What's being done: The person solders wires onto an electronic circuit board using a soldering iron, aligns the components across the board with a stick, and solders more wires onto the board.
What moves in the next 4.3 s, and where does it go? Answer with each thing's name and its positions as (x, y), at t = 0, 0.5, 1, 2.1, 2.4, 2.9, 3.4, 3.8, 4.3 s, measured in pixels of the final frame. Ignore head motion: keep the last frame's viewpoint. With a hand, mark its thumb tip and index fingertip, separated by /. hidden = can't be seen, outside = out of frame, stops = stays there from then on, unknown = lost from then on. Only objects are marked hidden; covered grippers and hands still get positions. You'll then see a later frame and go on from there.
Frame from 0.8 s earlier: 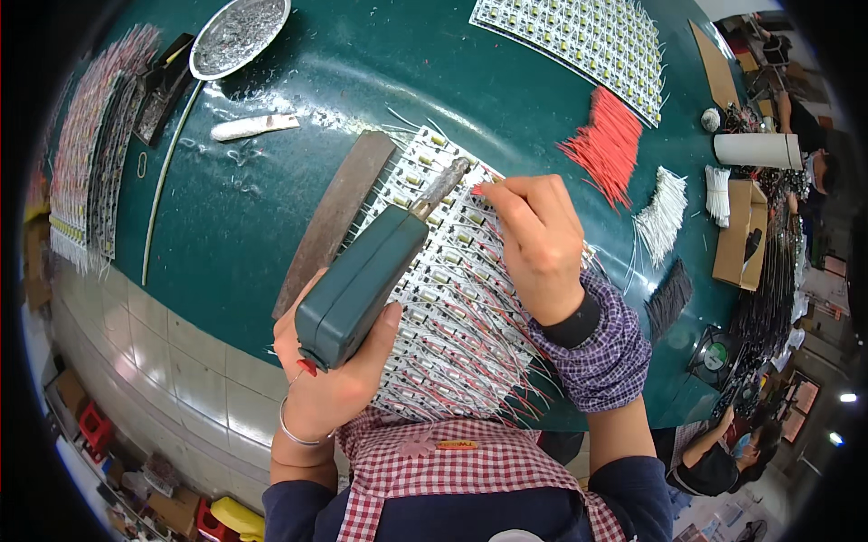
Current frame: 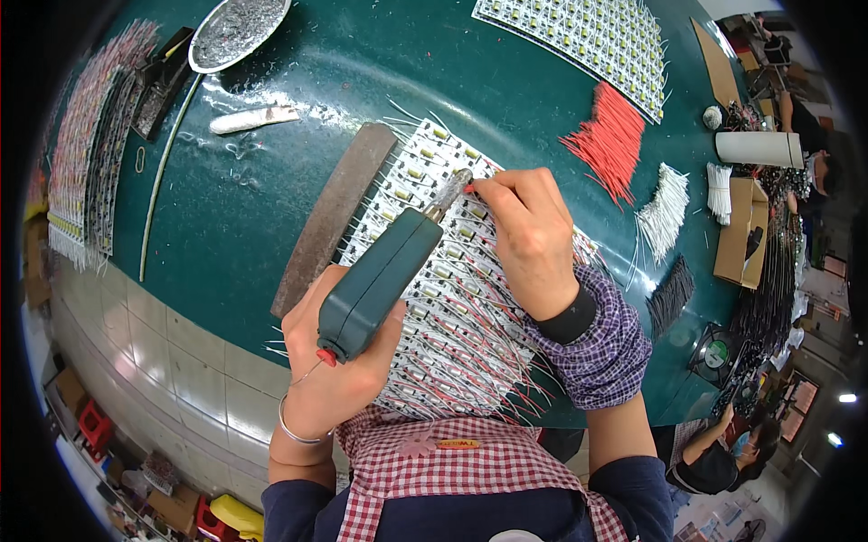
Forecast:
green soldering gun: (387, 271) (357, 276) (359, 293) (352, 303) (350, 311) (356, 320) stops
small bunch of red wires: (471, 188) (470, 188) (471, 207) (461, 206) (463, 219) (454, 224) stops
left hand: (396, 306)/(381, 298) (375, 309)/(366, 292) (376, 324)/(362, 300) (370, 334)/(359, 314) (367, 342)/(352, 317) (367, 347)/(354, 329) stops
right hand: (501, 208)/(486, 186) (500, 207)/(487, 187) (498, 225)/(487, 205) (487, 226)/(475, 206) (488, 240)/(479, 220) (481, 244)/(468, 223) (477, 244)/(466, 222) stops

